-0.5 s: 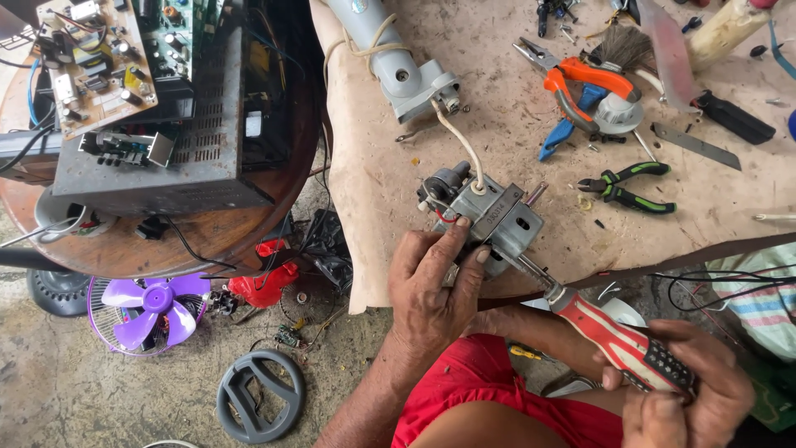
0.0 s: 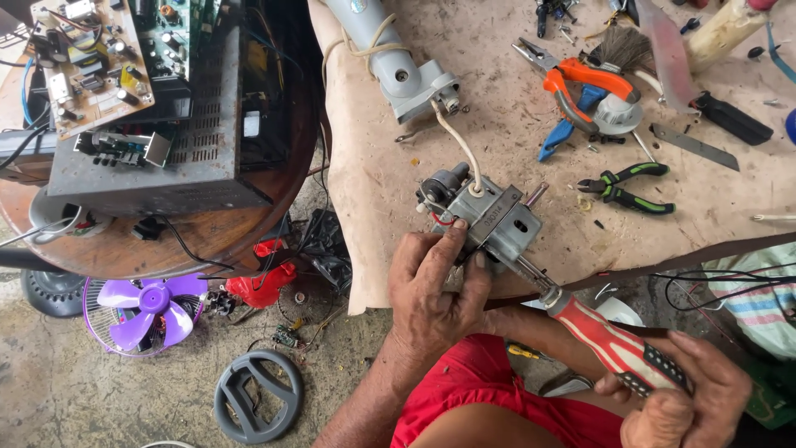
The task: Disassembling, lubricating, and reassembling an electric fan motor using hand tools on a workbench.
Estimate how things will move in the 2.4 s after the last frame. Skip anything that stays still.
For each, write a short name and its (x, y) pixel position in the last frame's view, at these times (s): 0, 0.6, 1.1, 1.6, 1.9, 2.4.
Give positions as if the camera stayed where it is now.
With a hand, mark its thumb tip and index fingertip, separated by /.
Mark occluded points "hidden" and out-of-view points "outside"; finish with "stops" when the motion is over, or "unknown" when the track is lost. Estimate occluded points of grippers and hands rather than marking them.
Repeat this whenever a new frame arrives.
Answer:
right hand: (663, 390)/(691, 350) (653, 388)/(651, 350) (648, 389)/(648, 358) (651, 399)/(689, 364) (647, 395)/(698, 364) (675, 401)/(636, 351)

